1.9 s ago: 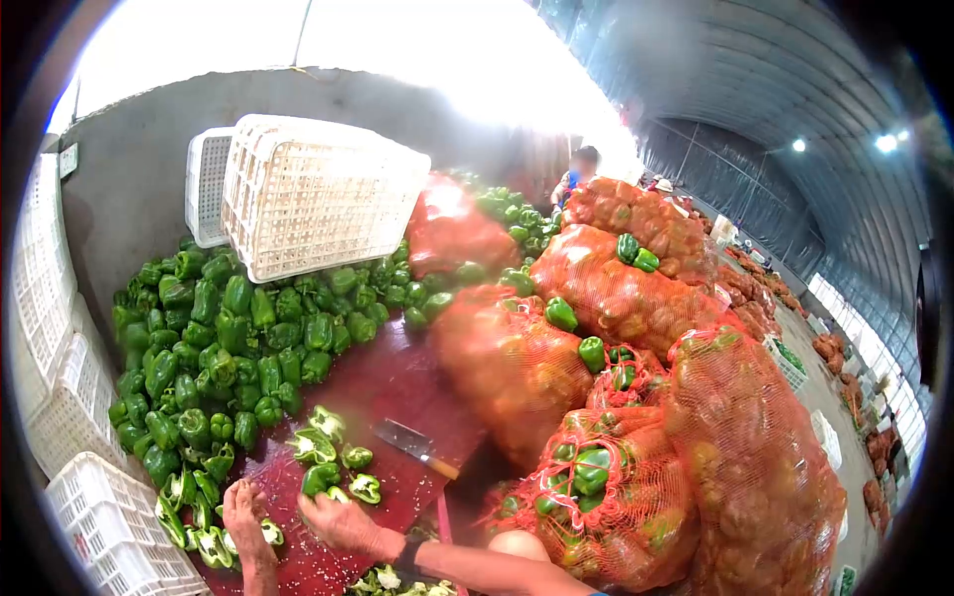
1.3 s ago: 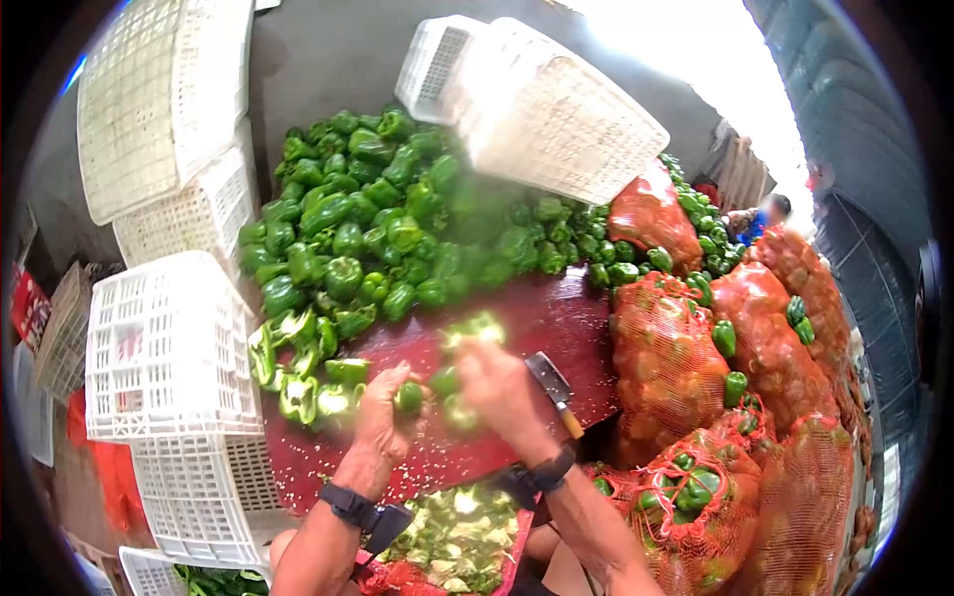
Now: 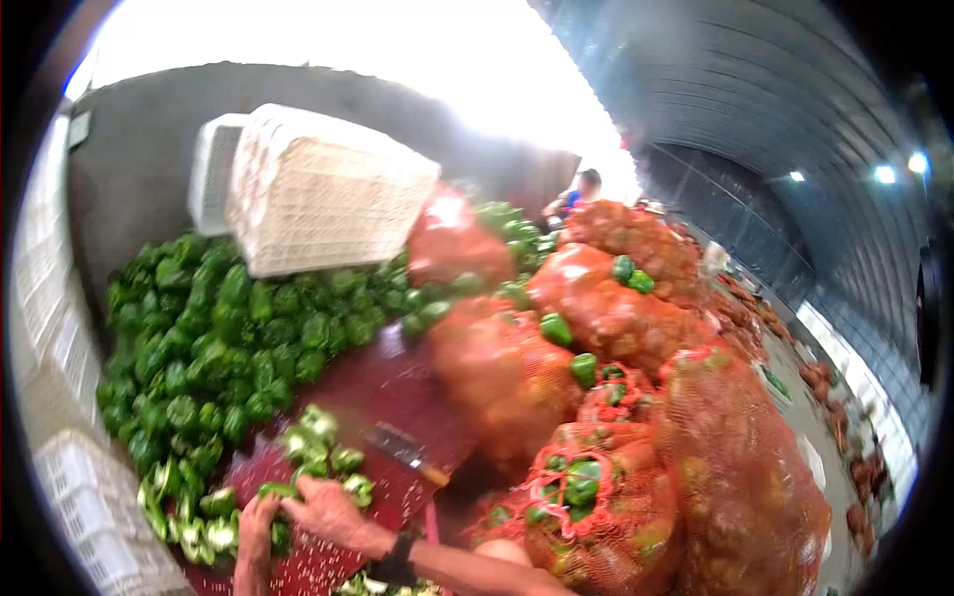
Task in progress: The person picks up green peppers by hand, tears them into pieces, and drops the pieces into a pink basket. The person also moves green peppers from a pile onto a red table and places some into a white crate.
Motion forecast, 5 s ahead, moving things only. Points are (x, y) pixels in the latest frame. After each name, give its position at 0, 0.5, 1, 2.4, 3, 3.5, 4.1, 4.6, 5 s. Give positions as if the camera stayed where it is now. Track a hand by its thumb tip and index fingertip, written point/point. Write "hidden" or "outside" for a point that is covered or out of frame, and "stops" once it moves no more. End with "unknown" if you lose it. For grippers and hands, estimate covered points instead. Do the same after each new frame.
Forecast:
bunch of torn green pepper pieces: (277, 507) (287, 499) (235, 500) (292, 521) (284, 516) (281, 516) (286, 523) (285, 535) (288, 540)
left hand: (271, 497)/(286, 499) (302, 497)/(294, 489) (231, 487)/(236, 486) (285, 510)/(286, 507) (270, 503)/(279, 504) (281, 504)/(288, 502) (293, 515)/(292, 508) (293, 527)/(293, 517) (304, 529)/(297, 519)
right hand: (289, 498)/(298, 492) (308, 513)/(301, 511) (354, 535)/(363, 525) (293, 500)/(302, 512) (289, 503)/(299, 497) (296, 507)/(302, 515) (303, 510)/(313, 511) (304, 517)/(308, 514) (304, 517)/(307, 518)

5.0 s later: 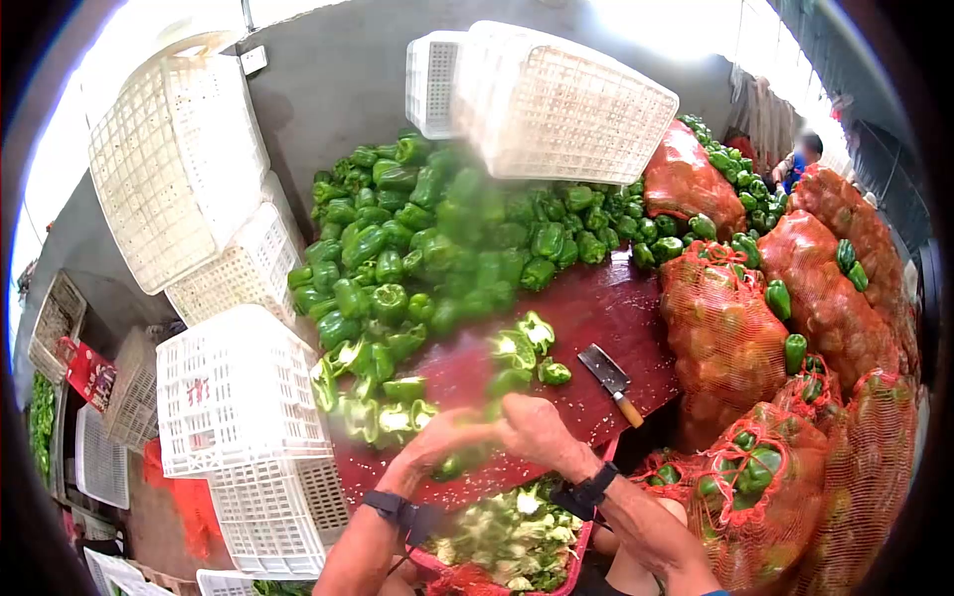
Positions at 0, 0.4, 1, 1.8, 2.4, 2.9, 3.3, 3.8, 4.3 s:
bunch of torn green pepper pieces: (465, 440) (463, 435) (466, 435) (461, 427) (461, 431) (459, 433) (460, 421) (434, 416) (290, 593)
left hand: (496, 433)/(489, 421) (489, 439)/(484, 420) (491, 441)/(485, 421) (475, 418)/(467, 417) (468, 418)/(464, 416) (458, 417)/(454, 414) (447, 409)/(452, 405) (435, 404)/(430, 394) (279, 589)/(276, 579)
right hand: (500, 421)/(500, 423) (496, 420)/(499, 417) (497, 422)/(504, 416) (495, 408)/(502, 405) (498, 413)/(493, 407) (500, 412)/(495, 408) (508, 403)/(495, 402) (493, 415)/(492, 425) (467, 472)/(487, 481)

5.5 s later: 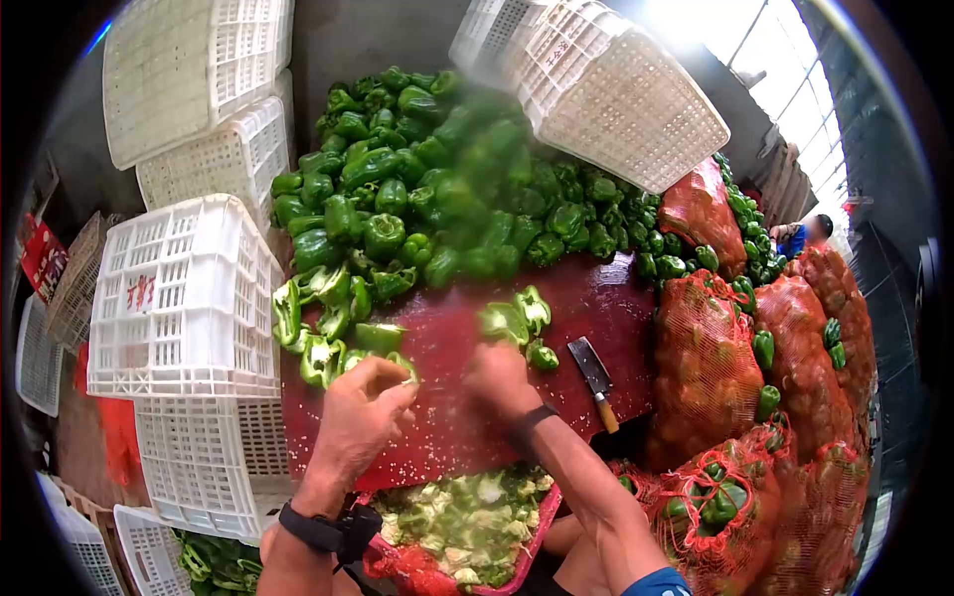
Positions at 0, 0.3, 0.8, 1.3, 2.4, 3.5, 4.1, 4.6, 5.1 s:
large green pepper half: (502, 323) (499, 364) (473, 376) (486, 383) (467, 373) (418, 388) (412, 400) (447, 442) (450, 444)
green pepper half with white core: (505, 321) (505, 321) (505, 321) (505, 321) (505, 321) (505, 321) (499, 341) (473, 363) (483, 379)
left hand: (409, 382)/(410, 379) (425, 353)/(421, 352) (455, 368)/(458, 354) (490, 382)/(486, 366) (457, 364)/(462, 353) (422, 341)/(425, 340) (400, 346)/(419, 357) (480, 398)/(475, 370) (483, 406)/(489, 395)
right hand: (479, 371)/(484, 367) (508, 368)/(497, 353) (515, 372)/(514, 350) (481, 389)/(495, 387) (544, 363)/(524, 348) (549, 344)/(555, 355) (488, 331)/(497, 322) (486, 387)/(487, 364) (498, 390)/(503, 344)

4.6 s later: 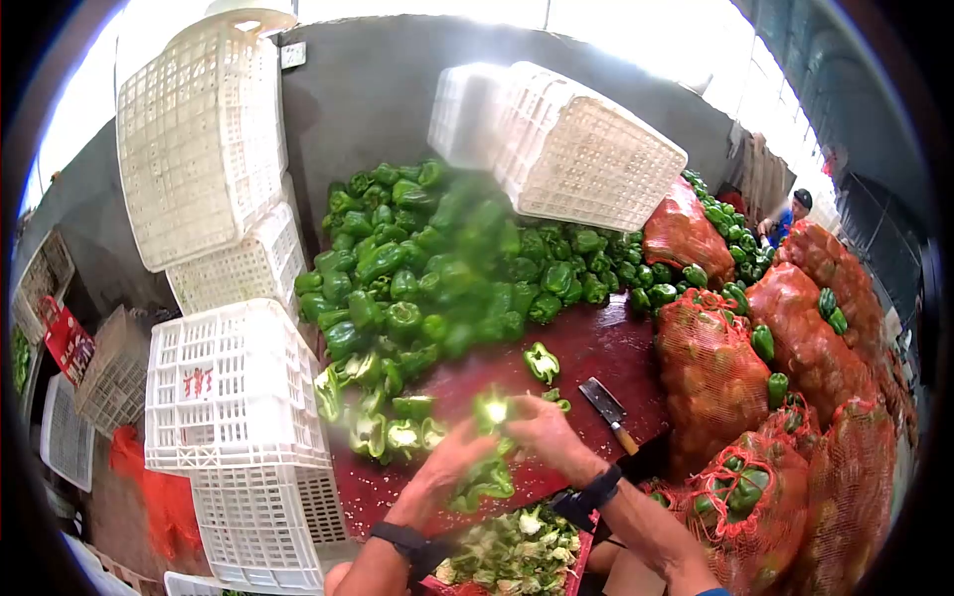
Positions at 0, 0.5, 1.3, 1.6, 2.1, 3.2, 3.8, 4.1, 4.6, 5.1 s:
large green pepper half: (483, 480) (496, 482) (512, 475) (506, 473) (513, 463) (489, 474) (465, 447) (463, 448) (452, 444) outside
green pepper half with white core: (493, 411) (503, 423) (511, 424) (511, 421) (514, 408) (499, 422) (453, 392) (449, 390) (436, 386) (204, 552)
small green pepper piece: (555, 401) (555, 401) (555, 401) (555, 401) (555, 401) (555, 401) (555, 401) (555, 401) (532, 405) (536, 450)
left hand: (502, 435)/(496, 417) (507, 444)/(511, 436) (514, 440)/(524, 431) (507, 440)/(513, 428) (516, 424)/(518, 419) (497, 443)/(497, 421) (461, 415)/(452, 394) (457, 415)/(451, 395) (444, 411)/(442, 387) (243, 581)/(225, 554)
right hand: (506, 428)/(505, 411) (518, 431)/(516, 394) (520, 425)/(528, 390) (536, 417)/(535, 406) (544, 408)/(541, 396) (531, 425)/(514, 414) (546, 455)/(543, 453) (561, 402)/(568, 404) (529, 397)/(539, 395) (534, 432)/(529, 423)

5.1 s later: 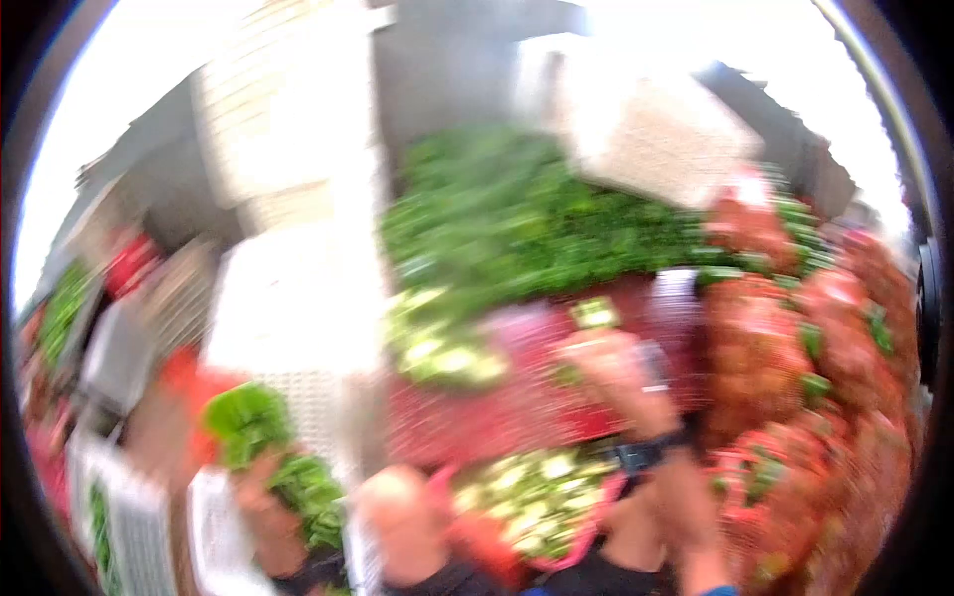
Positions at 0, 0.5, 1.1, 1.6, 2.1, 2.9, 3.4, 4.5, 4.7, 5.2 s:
large green pepper half: (310, 496) outside hidden hidden hidden hidden hidden hidden hidden hidden
green pepper half with white core: (247, 420) outside hidden hidden hidden hidden hidden hidden hidden hidden
small green pepper piece: (566, 371) (547, 410) (501, 468) (512, 385) (542, 350) (519, 373) (493, 358) (503, 349) (504, 357) (515, 397)
green pepper half with stem: (593, 313) (593, 313) (593, 313) (593, 313) (593, 313) (593, 313) (593, 313) (587, 317) (581, 347) (543, 364)
left hand: (276, 448)/(267, 426) outside (305, 512)/(296, 481) (504, 394)/(508, 379) (533, 357)/(533, 353) (528, 365)/(521, 381) (492, 330)/(494, 341) (512, 329)/(506, 338) (515, 335)/(508, 345) (526, 365)/(525, 369)
right hand: (567, 351)/(565, 347) (547, 393)/(545, 391) (493, 442)/(501, 458) (519, 384)/(509, 389) (548, 363)/(547, 346) (524, 390)/(530, 385) (541, 380)/(539, 389) (591, 315)/(599, 319) (587, 346)/(595, 343) (555, 370)/(566, 359)

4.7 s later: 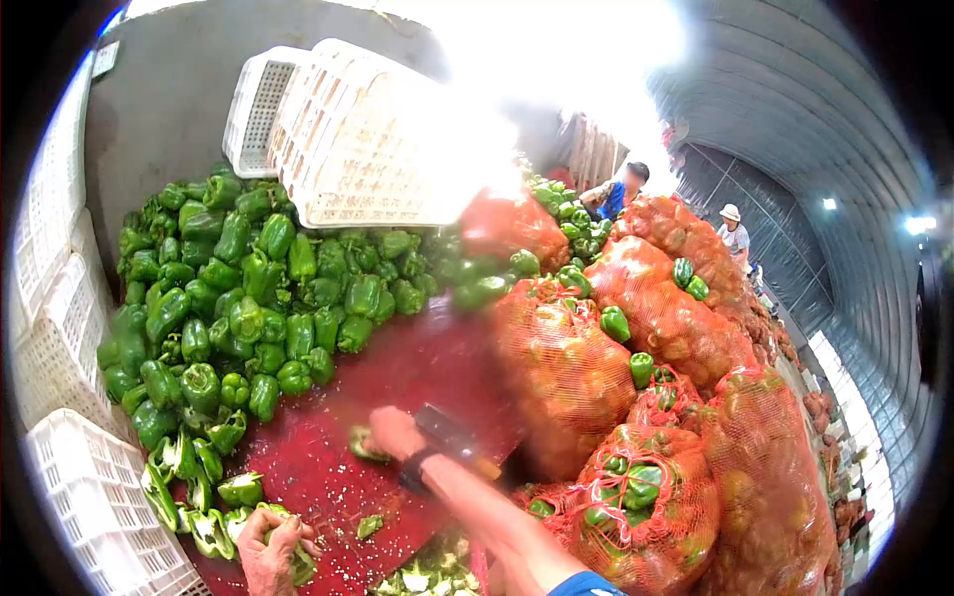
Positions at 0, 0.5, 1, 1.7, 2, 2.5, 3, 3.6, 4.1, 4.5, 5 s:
small green pepper piece: (295, 557) (332, 565) outside outside outside outside outside outside (299, 587) outside hidden
green pepper half with stem: (367, 443) (338, 509) (361, 568) (354, 560) (352, 556) (347, 560) (342, 555) (286, 549) (273, 537) (212, 547) hidden
left hand: (290, 521)/(289, 533) (321, 527)/(322, 523) (356, 571)/(363, 549) (379, 577)/(360, 542) (367, 570)/(356, 541) (373, 582)/(349, 535) (338, 582)/(315, 528) (292, 579)/(272, 544) (284, 567)/(261, 534) (232, 581)/(202, 541) unknown
right hand: (373, 440)/(380, 431) (355, 509)/(360, 490) (380, 564)/(367, 538) (369, 564)/(351, 541) (357, 553)/(348, 533) (354, 556)/(359, 544) (368, 536)/(346, 523) (377, 566)/(367, 563) outside (403, 589)/(402, 587) (363, 579)/(361, 579)

